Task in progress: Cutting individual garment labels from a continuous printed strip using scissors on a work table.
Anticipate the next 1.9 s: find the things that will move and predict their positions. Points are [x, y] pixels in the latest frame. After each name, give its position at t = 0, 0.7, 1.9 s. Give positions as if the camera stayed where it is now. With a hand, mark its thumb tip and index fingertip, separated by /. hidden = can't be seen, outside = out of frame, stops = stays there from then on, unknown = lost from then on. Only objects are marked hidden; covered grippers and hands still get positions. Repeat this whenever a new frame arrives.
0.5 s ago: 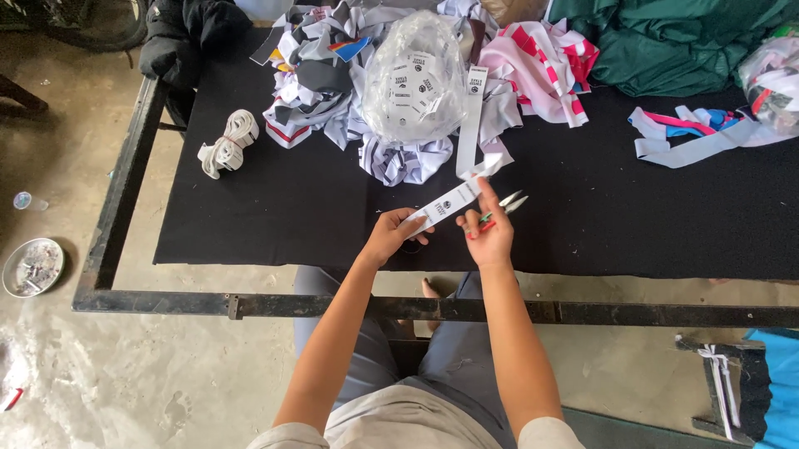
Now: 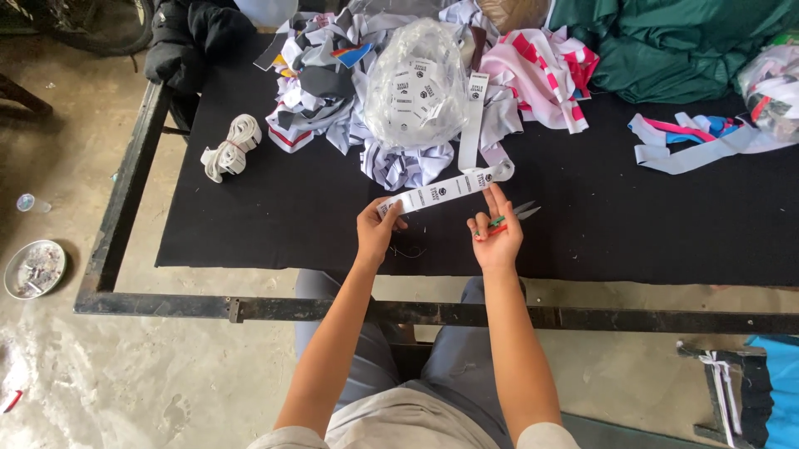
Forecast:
small red and green thread snips: [511, 218] [471, 220] [471, 219]
left hand: [400, 203]/[401, 201] [423, 221]/[424, 218] [419, 222]/[420, 219]
right hand: [509, 203]/[495, 184] [461, 216]/[436, 195] [457, 217]/[436, 199]

